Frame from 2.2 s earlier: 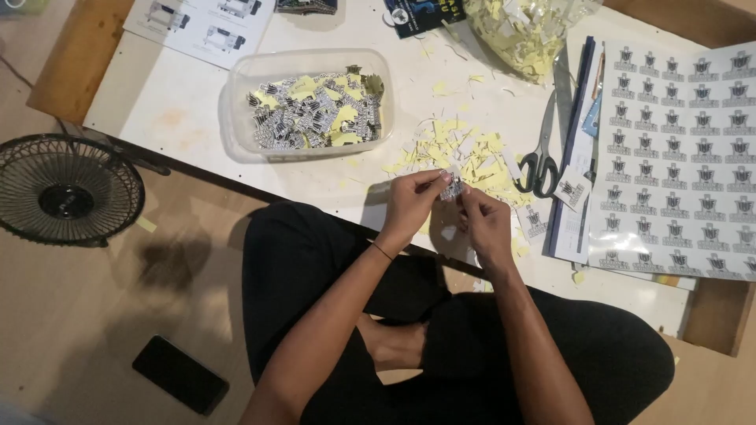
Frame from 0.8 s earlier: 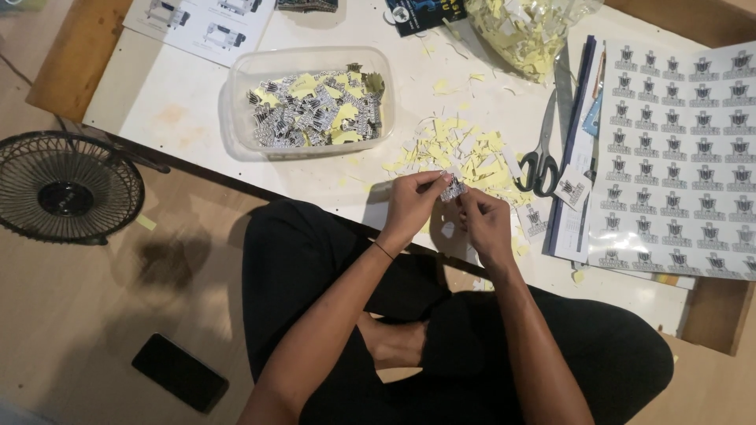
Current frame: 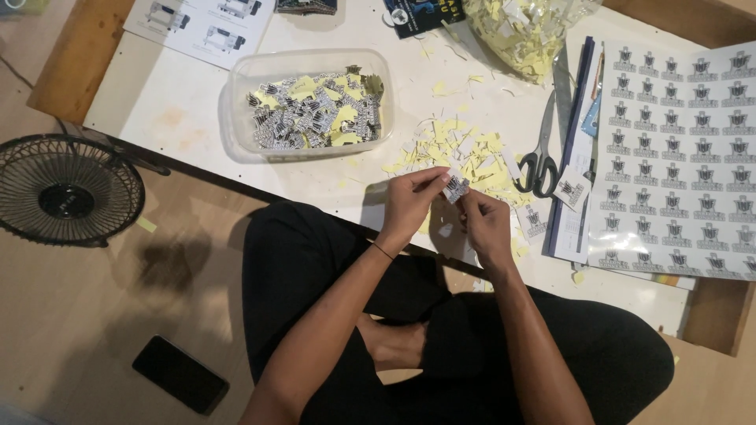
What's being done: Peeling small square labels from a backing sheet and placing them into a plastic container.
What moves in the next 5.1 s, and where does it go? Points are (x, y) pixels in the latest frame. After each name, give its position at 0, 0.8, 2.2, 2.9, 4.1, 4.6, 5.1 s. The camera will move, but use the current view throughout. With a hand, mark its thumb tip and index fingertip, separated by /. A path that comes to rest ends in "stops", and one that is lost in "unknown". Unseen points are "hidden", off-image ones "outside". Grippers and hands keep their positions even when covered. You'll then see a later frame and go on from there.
small white printed label: (454, 188) (455, 191) (447, 195) (444, 183) (440, 180) stops
right hand: (465, 185)/(460, 219) (465, 188)/(460, 220) (454, 199)/(457, 190) (458, 196)/(463, 186) (461, 182)/(456, 216) (459, 184)/(459, 219) (457, 187)/(451, 196)

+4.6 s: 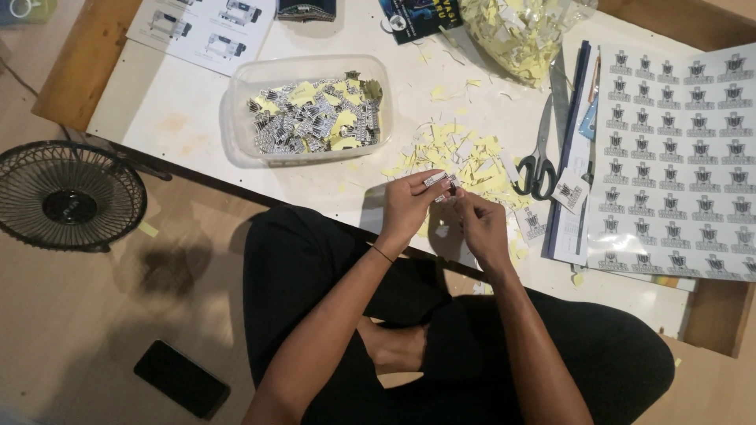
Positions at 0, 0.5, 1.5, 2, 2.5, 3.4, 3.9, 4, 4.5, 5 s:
small white printed label: (441, 184) (439, 185) (442, 179) (443, 180) (442, 179) (446, 182) (445, 193) (448, 197) stops
small black thread snips: (456, 192) (477, 204) (455, 196) (455, 197) (455, 196) (473, 202) (481, 197) (477, 198) (462, 195) (462, 196)
right hand: (460, 188)/(460, 223) (458, 191)/(452, 200) (457, 189)/(463, 232) (458, 188)/(463, 233) (456, 188)/(462, 234) (450, 198)/(454, 196) (467, 196)/(465, 187) (464, 191)/(458, 190) (472, 185)/(460, 213) (470, 185)/(458, 215)

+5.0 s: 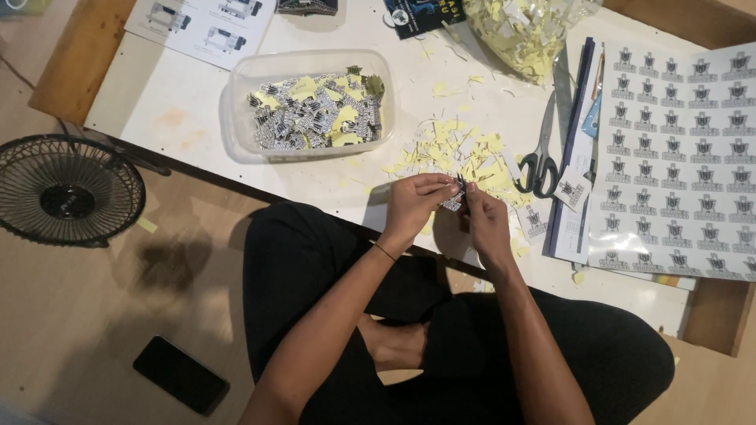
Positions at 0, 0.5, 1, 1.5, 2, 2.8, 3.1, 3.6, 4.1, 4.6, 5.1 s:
small white printed label: (452, 197) (454, 199) (450, 198) (445, 183) (442, 179) (443, 180) (439, 178) stops
left hand: (458, 189)/(452, 179) (462, 189)/(454, 180) (456, 187)/(451, 179) (456, 187)/(448, 176) (443, 184)/(441, 182) (445, 185)/(443, 183) (445, 181)/(445, 177) (452, 185)/(450, 186) (445, 182)/(444, 181) stops
right hand: (472, 182)/(459, 213) (472, 183)/(458, 213) (489, 178)/(462, 191) (460, 192)/(452, 195) (467, 183)/(461, 219) (469, 185)/(451, 209) (479, 182)/(455, 195) (461, 189)/(456, 194) (458, 185)/(451, 221) (455, 184)/(449, 222) (459, 186)/(446, 214)

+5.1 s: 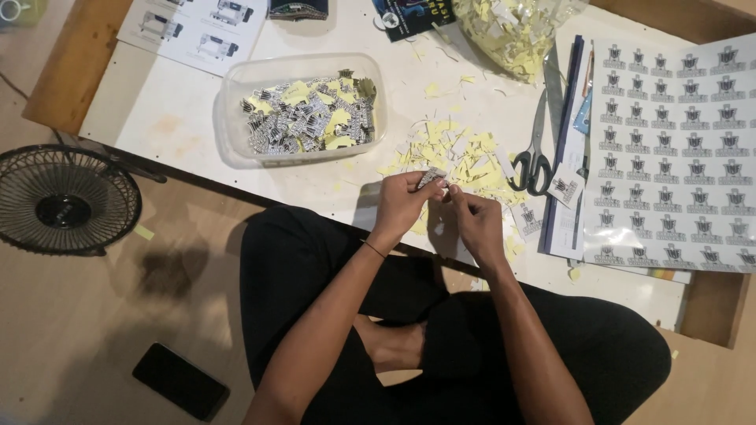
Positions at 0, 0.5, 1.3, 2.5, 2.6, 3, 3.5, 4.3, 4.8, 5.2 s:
small black thread snips: (449, 194) (462, 199) (443, 195) (451, 193) (468, 196) (468, 204) (467, 202) (473, 201) (475, 197) (452, 192)
left hand: (441, 184)/(439, 181) (439, 184)/(427, 169) (438, 179)/(432, 177) (437, 178)/(431, 176) (442, 182)/(437, 178) (440, 183)/(435, 177) (441, 186)/(437, 177) (442, 182)/(437, 179) (448, 188)/(445, 180) (440, 184)/(437, 179)
right hand: (453, 187)/(441, 215) (457, 188)/(442, 199) (443, 186)/(456, 234) (457, 187)/(443, 201) (459, 182)/(455, 184) (446, 204)/(446, 192) (448, 201)/(447, 193) (456, 195)/(456, 189) (454, 192)/(454, 191) (461, 182)/(453, 216)

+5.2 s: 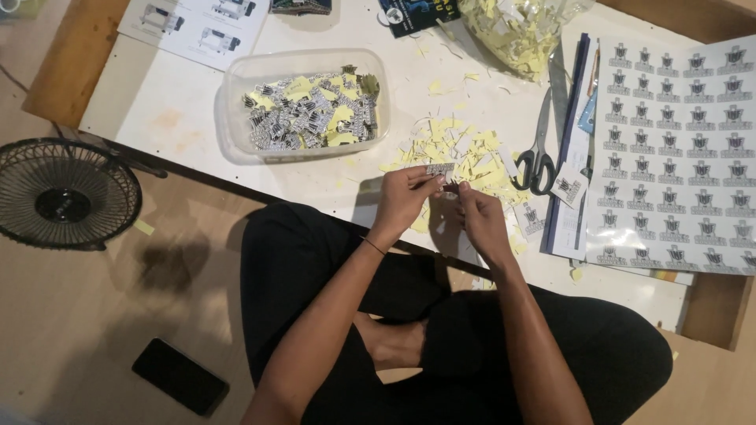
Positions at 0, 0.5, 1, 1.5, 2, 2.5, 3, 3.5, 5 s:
right hand: (463, 178)/(455, 213) (458, 184)/(464, 225) (460, 179)/(459, 220) (460, 183)/(453, 219) (461, 184)/(456, 224) (460, 186)/(457, 226) (460, 184)/(456, 226) (459, 184)/(454, 224) (453, 187)/(456, 230)

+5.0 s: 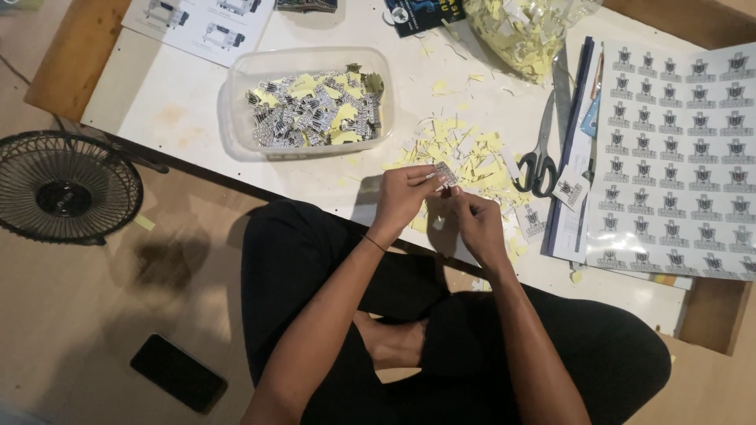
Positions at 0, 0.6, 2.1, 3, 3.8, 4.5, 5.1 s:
small black thread snips: (450, 192) (450, 193) (456, 189) (448, 193) (465, 187) (476, 199) (458, 190)
right hand: (455, 186)/(457, 230) (452, 186)/(451, 226) (467, 184)/(448, 202) (452, 185)/(457, 230) (474, 183)/(457, 199) (455, 192)/(457, 197) (468, 182)/(466, 221)

